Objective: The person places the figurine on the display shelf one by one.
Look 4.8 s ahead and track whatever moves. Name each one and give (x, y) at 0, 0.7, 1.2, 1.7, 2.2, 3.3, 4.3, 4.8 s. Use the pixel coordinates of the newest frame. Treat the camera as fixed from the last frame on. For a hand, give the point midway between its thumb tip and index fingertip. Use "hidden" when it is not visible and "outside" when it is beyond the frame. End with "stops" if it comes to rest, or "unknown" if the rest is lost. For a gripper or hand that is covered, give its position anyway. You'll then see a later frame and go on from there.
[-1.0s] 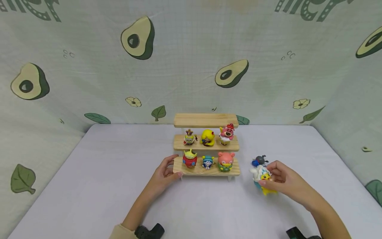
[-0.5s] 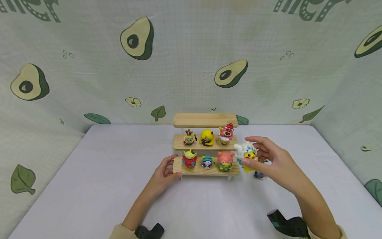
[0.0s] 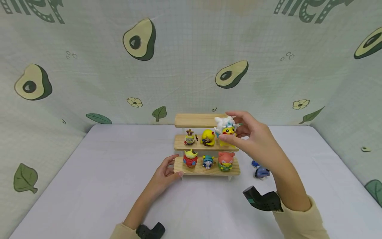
yellow Pikachu figurine with white hood: (226, 131) (197, 108) (190, 110) (187, 111) stops
right hand: (224, 126) (196, 105) (189, 106) (186, 107) (188, 109) (187, 110) (195, 113) (225, 127)

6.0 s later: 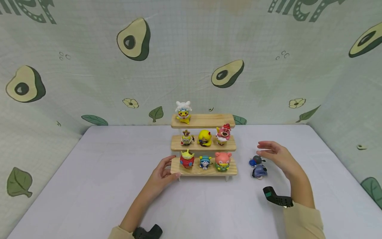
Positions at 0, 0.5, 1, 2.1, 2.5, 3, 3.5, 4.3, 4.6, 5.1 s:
blue figurine with dark horned hood: (257, 161) (257, 161) (256, 160) (255, 161) (255, 158) (254, 157) (253, 150) (250, 132) (246, 117) (221, 106)
right hand: (261, 148) (264, 156) (262, 160) (260, 162) (258, 160) (258, 158) (257, 152) (257, 134) (252, 119) (225, 105)

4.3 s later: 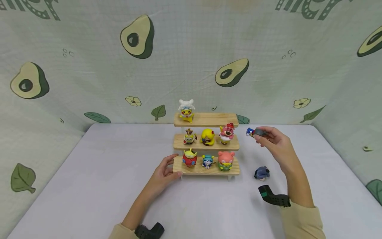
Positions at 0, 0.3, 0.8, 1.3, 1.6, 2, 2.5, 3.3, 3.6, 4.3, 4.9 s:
blue figurine with dark horned hood: (255, 133) (253, 118) (227, 106) (212, 107) (208, 108) (207, 112) stops
right hand: (260, 134) (256, 119) (229, 105) (212, 106) (208, 108) (207, 111) (205, 111) (206, 117) stops

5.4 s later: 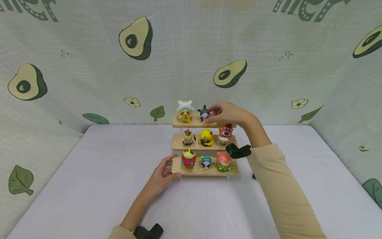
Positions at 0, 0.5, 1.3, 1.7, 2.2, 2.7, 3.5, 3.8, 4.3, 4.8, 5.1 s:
blue-gray Eeyore figurine: (254, 177) (254, 177) (254, 177) (254, 177) (261, 174) (261, 173) (261, 172) (261, 171) (260, 169) (260, 164) (259, 160)
right hand: (208, 116) (231, 116) (254, 150) (261, 167) (260, 175) (261, 177) (261, 176) (261, 175) (259, 170) (259, 165) (258, 162)

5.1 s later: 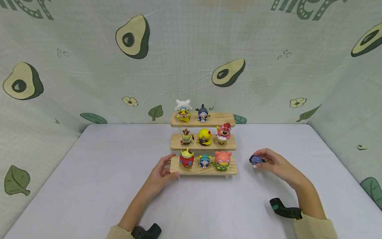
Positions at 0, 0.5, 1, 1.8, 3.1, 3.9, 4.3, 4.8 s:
blue-gray Eeyore figurine: (257, 161) (255, 154) (251, 146) (241, 126) (220, 114) stops
right hand: (257, 162) (256, 154) (252, 145) (245, 124) (223, 112) stops

